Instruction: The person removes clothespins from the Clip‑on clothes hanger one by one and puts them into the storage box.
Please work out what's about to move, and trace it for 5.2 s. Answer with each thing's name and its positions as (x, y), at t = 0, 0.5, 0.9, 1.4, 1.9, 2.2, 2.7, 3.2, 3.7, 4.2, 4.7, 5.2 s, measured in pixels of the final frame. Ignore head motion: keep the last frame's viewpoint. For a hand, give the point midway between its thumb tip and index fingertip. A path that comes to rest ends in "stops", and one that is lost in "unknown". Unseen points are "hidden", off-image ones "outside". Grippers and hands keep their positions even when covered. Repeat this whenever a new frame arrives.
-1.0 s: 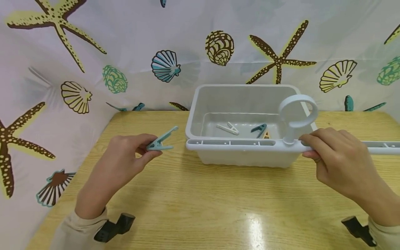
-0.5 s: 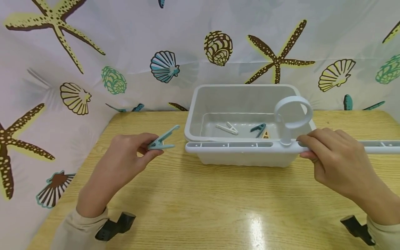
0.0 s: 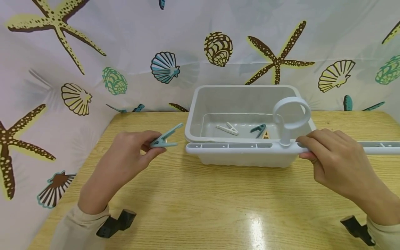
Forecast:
light teal clothespin: (164, 140) (168, 138) (171, 135) (175, 133) (176, 131) (177, 131) (181, 129) (183, 129) (185, 127) (185, 126) (189, 125) (191, 125)
pale blue plastic clothes hanger: (286, 147) (285, 148) (285, 149) (284, 148) (282, 149) (282, 150) (282, 150) (280, 151) (280, 152) stops
left hand: (159, 145) (161, 143) (164, 140) (168, 138) (169, 138) (170, 137) (173, 136) (175, 135) (176, 134) (177, 133) (180, 132) (181, 132)
right hand: (278, 143) (278, 144) (277, 145) (276, 144) (276, 144) (275, 145) (275, 146) (274, 146) (274, 147) stops

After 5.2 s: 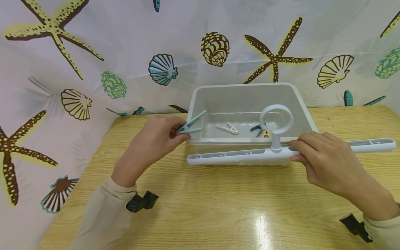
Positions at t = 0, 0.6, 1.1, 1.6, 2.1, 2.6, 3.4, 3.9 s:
pale blue plastic clothes hanger: (277, 153) (277, 153) (276, 155) (274, 156) (259, 184) (253, 200) (248, 206) (248, 204)
left hand: (180, 134) (183, 133) (185, 133) (196, 154) (192, 185) (187, 197) (188, 201) (189, 198)
right hand: (270, 148) (270, 148) (270, 149) (267, 150) (257, 177) (248, 194) (251, 202) (252, 198)

